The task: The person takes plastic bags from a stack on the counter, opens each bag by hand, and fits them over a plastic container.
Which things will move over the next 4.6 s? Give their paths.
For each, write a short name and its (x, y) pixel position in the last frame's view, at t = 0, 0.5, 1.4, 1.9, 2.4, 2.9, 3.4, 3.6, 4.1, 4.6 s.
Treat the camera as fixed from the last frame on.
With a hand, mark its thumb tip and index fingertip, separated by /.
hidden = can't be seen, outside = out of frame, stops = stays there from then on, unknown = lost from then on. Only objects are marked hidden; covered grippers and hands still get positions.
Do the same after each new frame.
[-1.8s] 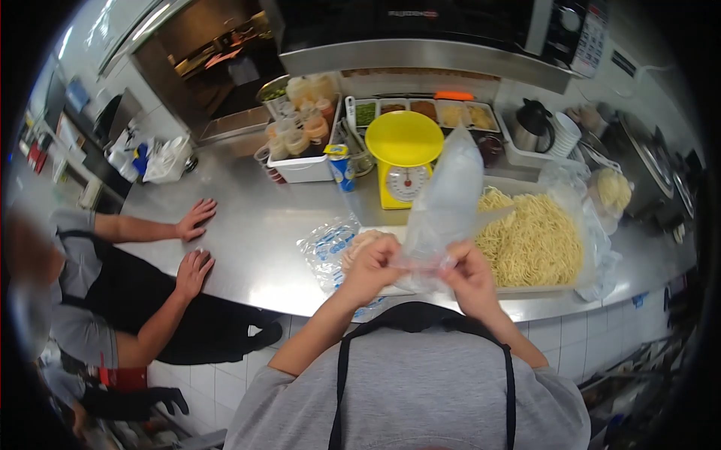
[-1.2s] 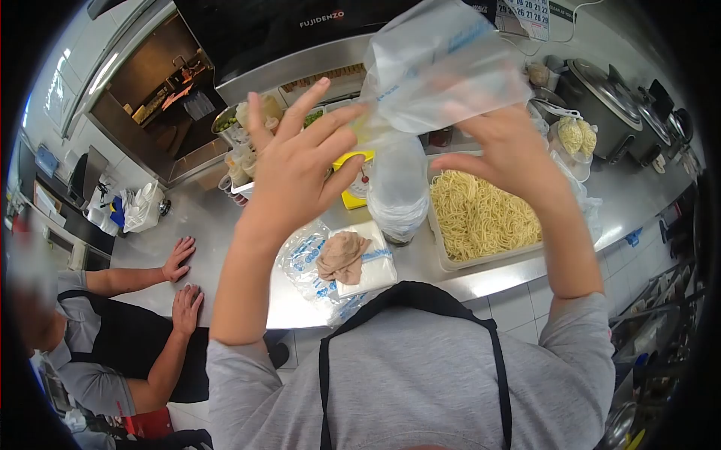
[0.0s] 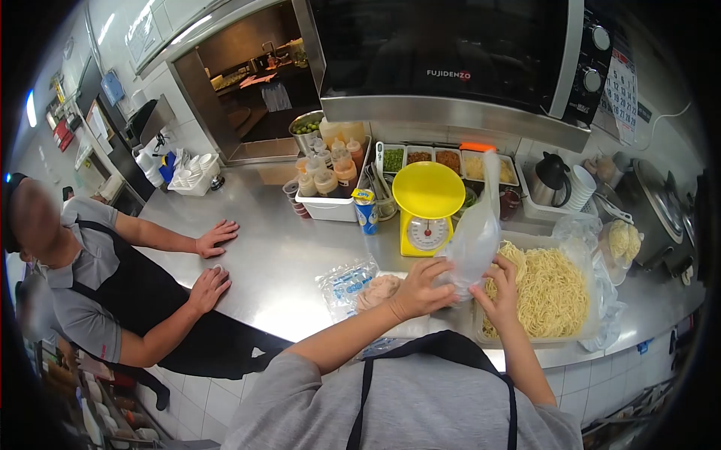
clear plastic bag: (473, 236) (465, 218) (466, 243) (473, 244) stops
clear plastic bag: hidden hidden hidden hidden hidden (401, 305) (394, 300) (394, 312) (369, 300) (380, 306)
crumpled beige cloth: (379, 292) (379, 292) (379, 292) (387, 298) (354, 290) (345, 289) stops
left hand: (453, 298)/(453, 285) (489, 246)/(460, 208) (480, 279)/(458, 234) (379, 305)/(373, 283) (345, 293)/(341, 278) (397, 300)/(391, 299) (390, 295)/(385, 293) (392, 298)/(387, 297) (333, 282)/(332, 290) (374, 306)/(364, 297)
right hand: (468, 292)/(485, 276) (484, 215)/(483, 199) (481, 242)/(474, 226) (418, 333)/(425, 320) (398, 318)/(397, 302) (417, 327)/(418, 310) (395, 304)/(407, 304) (395, 310)/(408, 308) (407, 305)/(414, 308) (394, 306)/(398, 301)

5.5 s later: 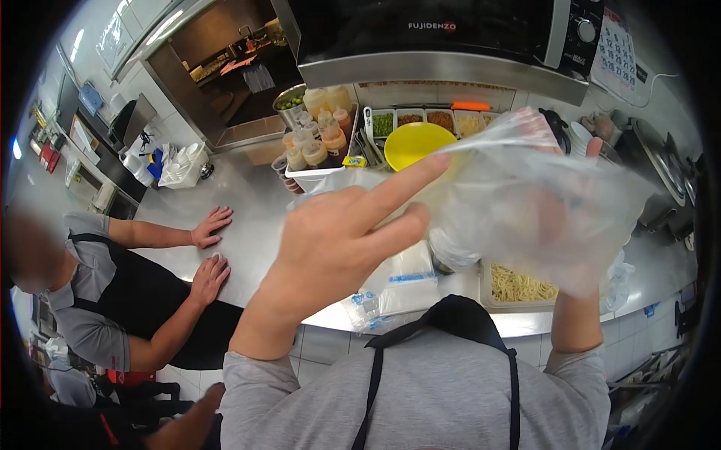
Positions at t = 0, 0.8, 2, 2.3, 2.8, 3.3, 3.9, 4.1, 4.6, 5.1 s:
clear plastic bag: (530, 202) (478, 203) (482, 200) (473, 210) (470, 201) stops
clear plastic bag: hidden hidden hidden hidden hidden hidden (405, 286) (406, 280) (426, 298) (445, 276)
left hand: (404, 224)/(399, 215) (450, 252)/(442, 228) (443, 262)/(453, 252) (437, 271)/(448, 262) (463, 241)/(449, 198) (420, 247)/(393, 214) (419, 299)/(408, 260) (413, 289)/(408, 266) (430, 308)/(420, 307) (407, 252)/(390, 251)
right hand: (494, 214)/(506, 170) (470, 259)/(480, 224) (489, 246)/(494, 239) (478, 277)/(483, 270) (468, 237)/(478, 199) (476, 260)/(501, 221) (416, 305)/(418, 293) (421, 306)/(424, 295) (412, 325)/(427, 308) (480, 291)/(485, 292)

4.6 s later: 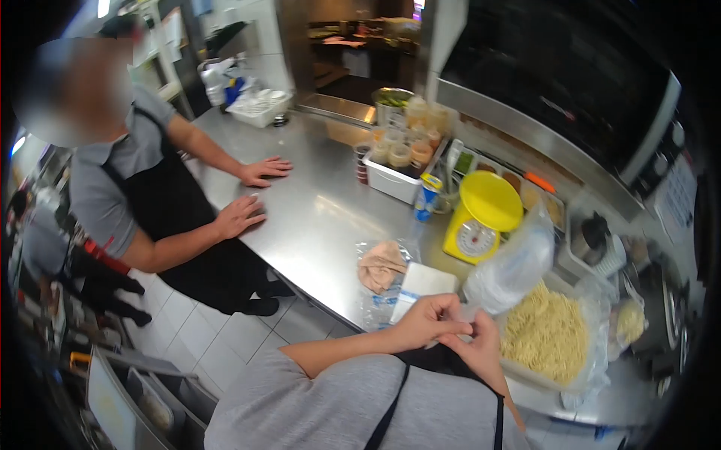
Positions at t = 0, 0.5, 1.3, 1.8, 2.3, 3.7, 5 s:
clear plastic bag: (462, 318) (490, 304) (551, 235) (539, 247) (533, 265) (540, 252) (526, 259)
left hand: (463, 327)/(454, 324) (467, 273)/(455, 266) (501, 284)/(504, 259) (500, 290)/(503, 258) (483, 299)/(482, 287) (540, 263)/(526, 200) (532, 290)/(522, 236)
right hand: (440, 337)/(456, 328) (517, 324)/(520, 327) (520, 301)/(539, 275) (513, 295)/(525, 264) (499, 309)/(521, 300) (555, 246)/(557, 216) (538, 264)/(541, 245)

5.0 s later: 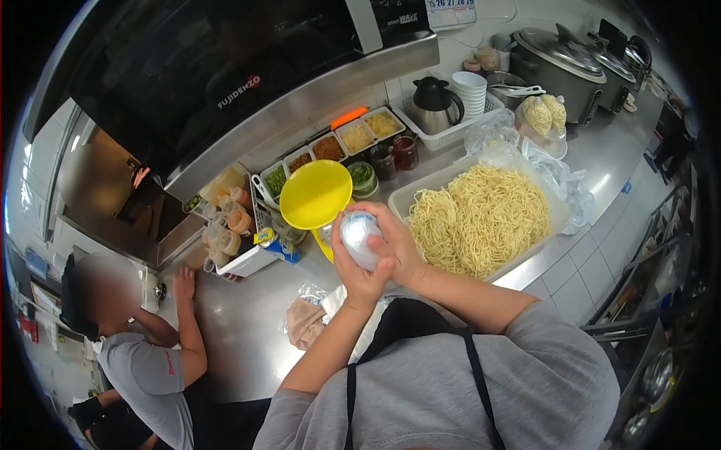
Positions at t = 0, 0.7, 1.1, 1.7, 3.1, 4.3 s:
left hand: (390, 261)/(340, 218) (317, 413)/(302, 384) outside outside outside (345, 330)/(345, 329)
right hand: (366, 239)/(360, 209) (360, 348)/(351, 340) (377, 339)/(373, 338) (365, 352)/(358, 337) (385, 321)/(370, 314) (374, 333)/(382, 327)

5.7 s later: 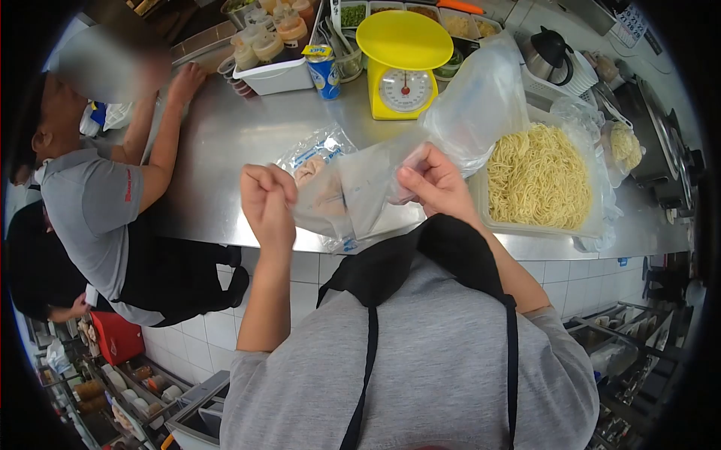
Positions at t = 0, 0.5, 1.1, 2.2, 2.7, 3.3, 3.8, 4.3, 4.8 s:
clear plastic bag: (358, 189) (393, 191) (459, 41) (480, 100) (479, 92) (487, 83) (487, 94) stops
left hand: (283, 182)/(273, 179) (358, 153)/(341, 153) (444, 114)/(440, 77) (432, 165)/(437, 144) (475, 142)/(453, 91) (494, 128)/(472, 76) (486, 143)/(464, 73) (474, 148)/(458, 77) (451, 188)/(437, 132)
right hand: (400, 171)/(404, 173) (508, 207)/(483, 223) (501, 119)/(520, 74) (473, 189)/(494, 161) (471, 131)/(491, 90) (509, 109)/(487, 59) (479, 139)/(488, 87) (469, 136)/(489, 94) (461, 202)/(459, 186)

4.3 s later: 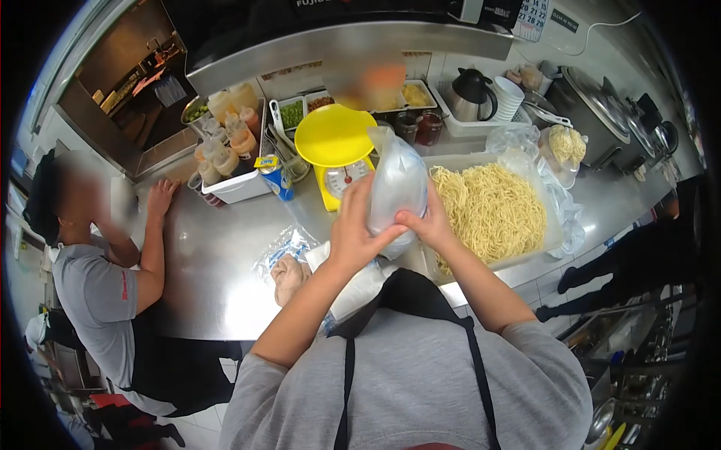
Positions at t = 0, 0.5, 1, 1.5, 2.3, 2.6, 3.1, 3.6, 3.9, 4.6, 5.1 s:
clear plastic bag: hidden (375, 263) (380, 273) (411, 276) (440, 259) (447, 274) (389, 176) (388, 172) (391, 175) stops
left hand: (401, 226)/(371, 173) (382, 269)/(361, 228) (385, 270)/(375, 248) (397, 286)/(385, 274) (368, 258)/(368, 255) (357, 257)/(354, 261) (374, 227)/(378, 186) (382, 232)/(388, 178) (385, 230)/(369, 198) (402, 220)/(344, 160) (408, 226)/(365, 179)
right hand: (394, 218)/(407, 172) (399, 274)/(394, 262) (389, 298)/(392, 275) (405, 277)/(403, 267) (428, 300)/(427, 296) (460, 316)/(448, 313) (419, 232)/(420, 192) (411, 214)/(405, 185) (412, 221)/(418, 190) (432, 204)/(430, 155) (407, 208)/(405, 183)

